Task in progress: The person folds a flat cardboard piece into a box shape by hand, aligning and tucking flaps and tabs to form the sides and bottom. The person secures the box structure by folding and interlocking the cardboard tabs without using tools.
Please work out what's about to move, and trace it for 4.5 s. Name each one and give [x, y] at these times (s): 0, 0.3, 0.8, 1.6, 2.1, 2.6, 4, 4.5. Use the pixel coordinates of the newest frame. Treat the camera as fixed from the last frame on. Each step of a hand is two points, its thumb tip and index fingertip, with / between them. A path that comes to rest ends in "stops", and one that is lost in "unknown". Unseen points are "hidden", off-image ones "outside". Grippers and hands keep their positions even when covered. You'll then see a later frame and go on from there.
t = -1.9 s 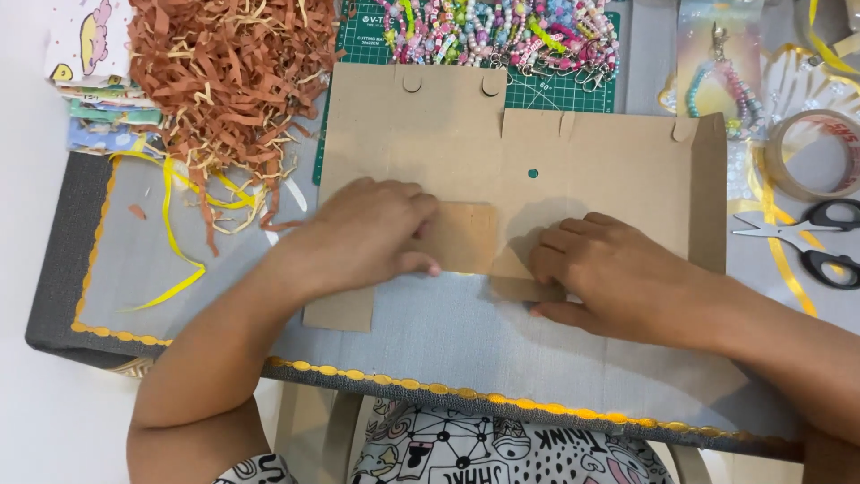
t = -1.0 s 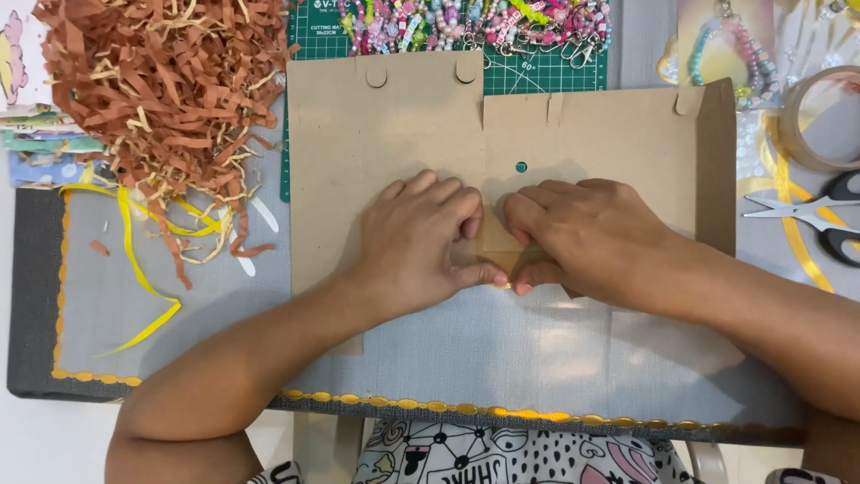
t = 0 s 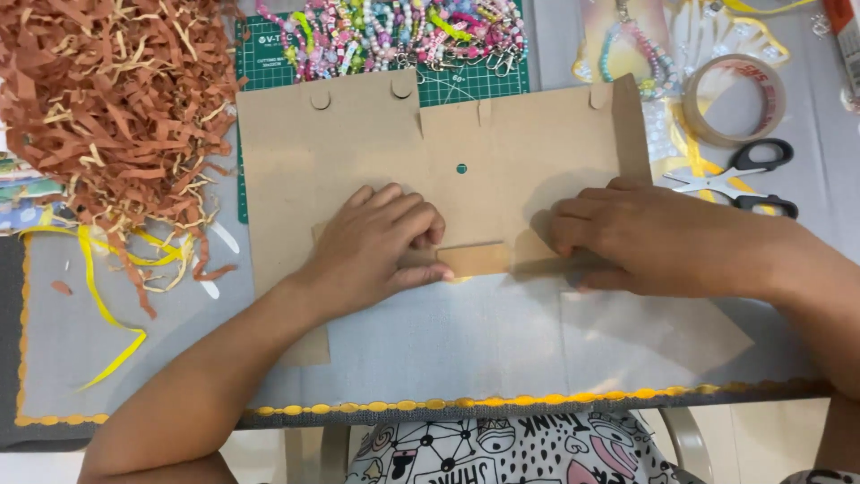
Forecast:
left hand: [456, 280]/[427, 249] [452, 278]/[465, 276] [520, 319]/[533, 248] [547, 306]/[531, 250] [592, 258]/[629, 251] [595, 284]/[651, 242] [594, 165]/[617, 114] [605, 195]/[613, 137]
right hand: [578, 287]/[582, 265] [575, 260]/[579, 242] [597, 259]/[543, 262] [679, 303]/[638, 259] [647, 252]/[639, 229] [651, 245]/[659, 238] [646, 123]/[637, 125] [664, 127]/[630, 134]

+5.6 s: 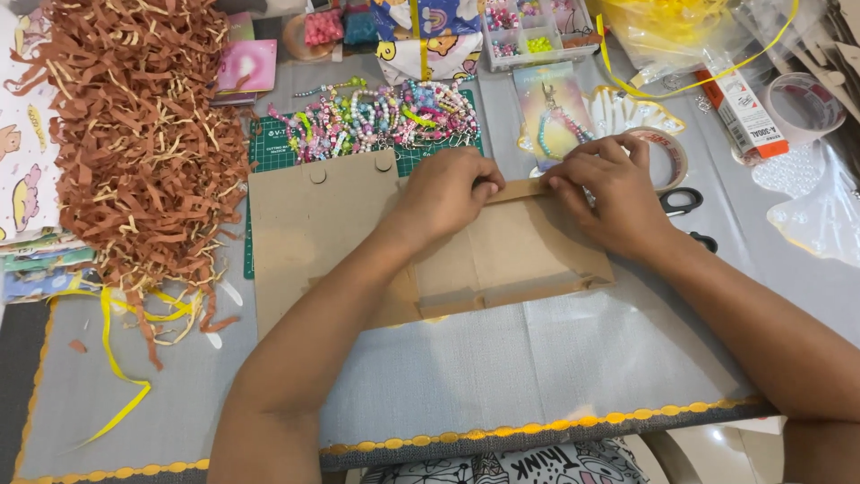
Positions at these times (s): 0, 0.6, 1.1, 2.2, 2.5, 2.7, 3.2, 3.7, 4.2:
brown cardboard box blank: [437, 255] [444, 253] [475, 260] [431, 253] stops
left hand: [492, 188]/[498, 189] [488, 197]/[493, 196] [470, 215]/[470, 224] [415, 201]/[416, 203] [423, 211]/[424, 189] [411, 215]/[394, 153] [342, 151]/[334, 124] [329, 189]/[337, 154] [322, 226]/[334, 228]
right hand: [553, 181]/[551, 182] [541, 200]/[534, 188] [531, 201]/[520, 194] [472, 164]/[520, 173] [446, 203]/[446, 200] [468, 206]/[451, 211] [477, 204]/[451, 207] [476, 203]/[449, 202] [489, 208]/[444, 203]

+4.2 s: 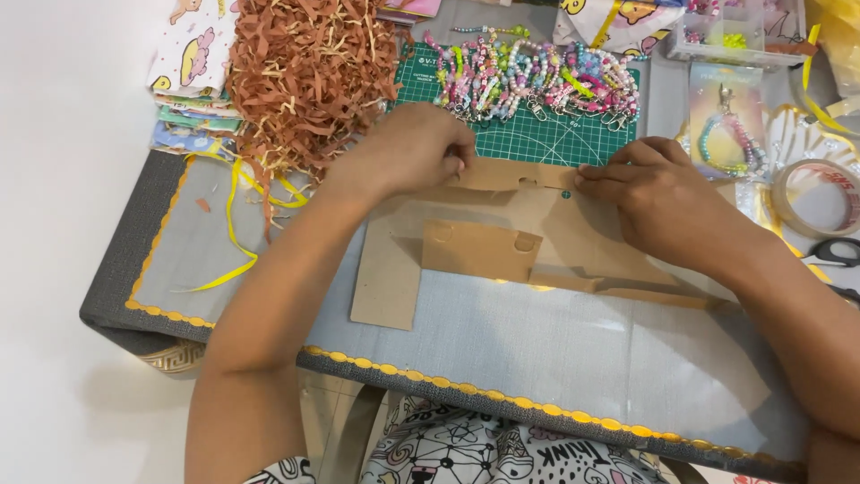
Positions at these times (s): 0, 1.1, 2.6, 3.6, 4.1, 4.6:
brown cardboard box blank: [548, 226] [555, 235] [551, 228] [544, 228] [585, 198] [580, 202]
left hand: [451, 165]/[461, 171] [448, 174]/[436, 188] [410, 156]/[402, 142] [384, 354]/[441, 204] [402, 324]/[428, 238] [409, 228]/[416, 214]
right hand: [623, 198]/[576, 179] [572, 182]/[529, 174] [457, 169]/[433, 151] [535, 273]/[521, 260] [571, 247]/[569, 236] [576, 259]/[572, 247]

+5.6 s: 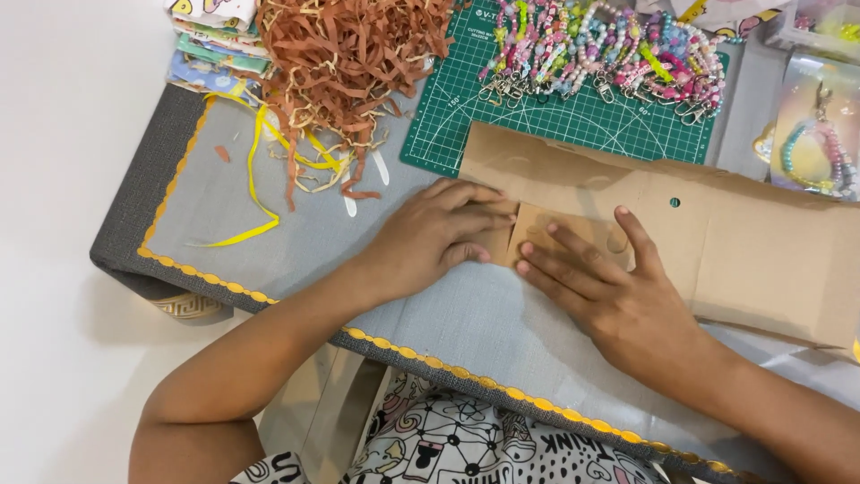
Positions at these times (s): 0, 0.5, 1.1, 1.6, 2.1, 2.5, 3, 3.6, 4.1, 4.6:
brown cardboard box blank: [658, 226] [656, 224] [637, 232] [639, 228] [575, 166] [583, 159] [596, 157] [591, 156] [605, 151] [619, 136]
left hand: [490, 256]/[512, 221] [459, 242]/[466, 188] [499, 145]/[501, 145] [456, 285]/[545, 246] [459, 279]/[494, 239] [482, 226]/[494, 235] [478, 232]/[501, 238] [540, 296]/[518, 245] [532, 288]/[575, 201] [570, 257]/[566, 216]
right hand: [581, 295]/[522, 262] [580, 295]/[611, 259] [780, 216]/[825, 183] [726, 79]/[707, 55] [658, 131]/[573, 112] [768, 255]/[699, 246] [639, 378]/[591, 326] [571, 335]/[610, 284] [607, 299]/[635, 294] [646, 246]/[646, 248]

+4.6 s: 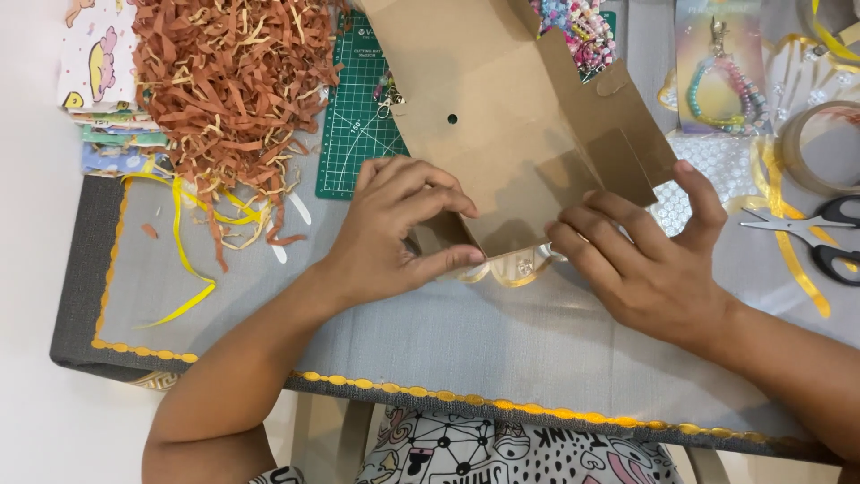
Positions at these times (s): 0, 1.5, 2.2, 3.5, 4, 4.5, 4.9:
brown cardboard box blank: [504, 128] [480, 124] [484, 158] [470, 160] [472, 159] [472, 160] [476, 167]
left hand: [486, 258]/[474, 217] [534, 224]/[518, 220] [600, 253]/[590, 246] [591, 241]/[582, 251] [592, 239]/[588, 253] [590, 244]/[585, 259] [594, 250]/[588, 270]
right hand: [560, 229]/[563, 230] [561, 242]/[615, 248] [625, 236]/[637, 252] [622, 283]/[621, 298] [616, 291]/[612, 303] [622, 301]/[612, 308] [618, 301]/[619, 318]

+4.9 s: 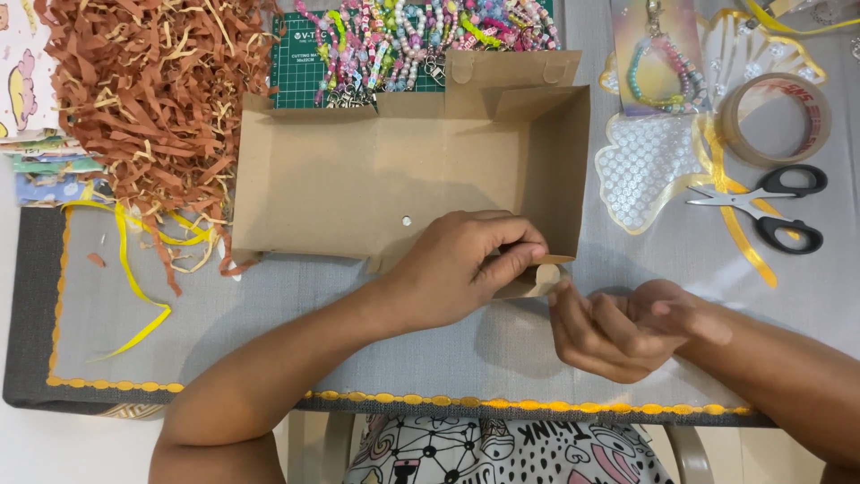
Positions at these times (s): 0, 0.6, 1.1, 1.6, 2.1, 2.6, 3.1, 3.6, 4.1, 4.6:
brown cardboard box blank: [419, 169] [412, 168] [413, 172] [415, 171] [440, 159] [447, 157] [466, 159] [488, 146] [484, 165] [496, 165]
left hand: [539, 244]/[537, 264] [532, 245]/[536, 254] [540, 272]/[545, 265] [535, 290]/[543, 273] [489, 301]/[496, 218] [378, 228]/[405, 231] [411, 284]/[431, 231] [452, 204]/[453, 203] [534, 255]/[544, 241] [485, 280]/[523, 260]
right hand: [571, 293]/[574, 309] [566, 301]/[564, 295] [555, 278]/[567, 289] [565, 269]/[582, 291] [580, 224]/[591, 228] [597, 220]/[575, 218] [564, 224]/[579, 233] [594, 232]/[578, 242] [539, 258]/[560, 263] [545, 260]/[569, 268]

